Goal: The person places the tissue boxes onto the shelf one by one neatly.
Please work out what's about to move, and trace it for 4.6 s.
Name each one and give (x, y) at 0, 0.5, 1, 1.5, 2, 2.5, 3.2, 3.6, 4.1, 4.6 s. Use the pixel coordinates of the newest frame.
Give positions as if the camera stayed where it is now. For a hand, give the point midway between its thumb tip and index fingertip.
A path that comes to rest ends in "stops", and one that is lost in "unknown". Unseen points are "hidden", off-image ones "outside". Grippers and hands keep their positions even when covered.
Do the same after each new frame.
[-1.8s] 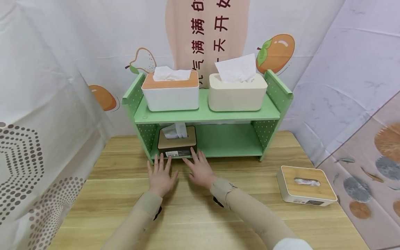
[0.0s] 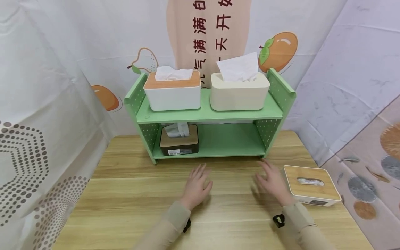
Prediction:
cream tissue box with bamboo lid: (310, 185) (310, 185) (307, 185) (306, 185) (295, 185) (275, 183) (262, 182) (262, 182) (259, 181) (251, 180)
left hand: (210, 177) (228, 178) (247, 175) (254, 177) (257, 182) (259, 188) (253, 188) (252, 187) (248, 187) (243, 187)
right hand: (257, 169) (306, 164) (320, 170) (320, 174) (307, 174) (286, 176) (272, 178) (273, 188) (269, 188) (262, 185)

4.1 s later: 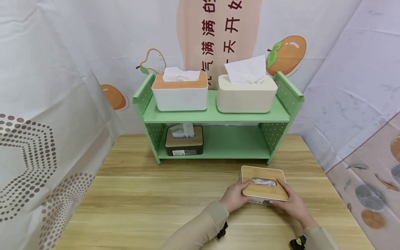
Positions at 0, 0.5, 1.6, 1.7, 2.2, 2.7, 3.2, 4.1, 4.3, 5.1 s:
cream tissue box with bamboo lid: (264, 185) (256, 183) (241, 159) (239, 158) (237, 156) (237, 151) (236, 150) (237, 149) (237, 150) (237, 145)
left hand: (253, 191) (247, 190) (231, 165) (230, 163) (228, 160) (228, 154) (228, 151) (228, 165) (231, 173) (232, 174)
right hand: (274, 192) (267, 189) (251, 164) (249, 162) (246, 160) (246, 155) (245, 152) (249, 164) (248, 170) (243, 171)

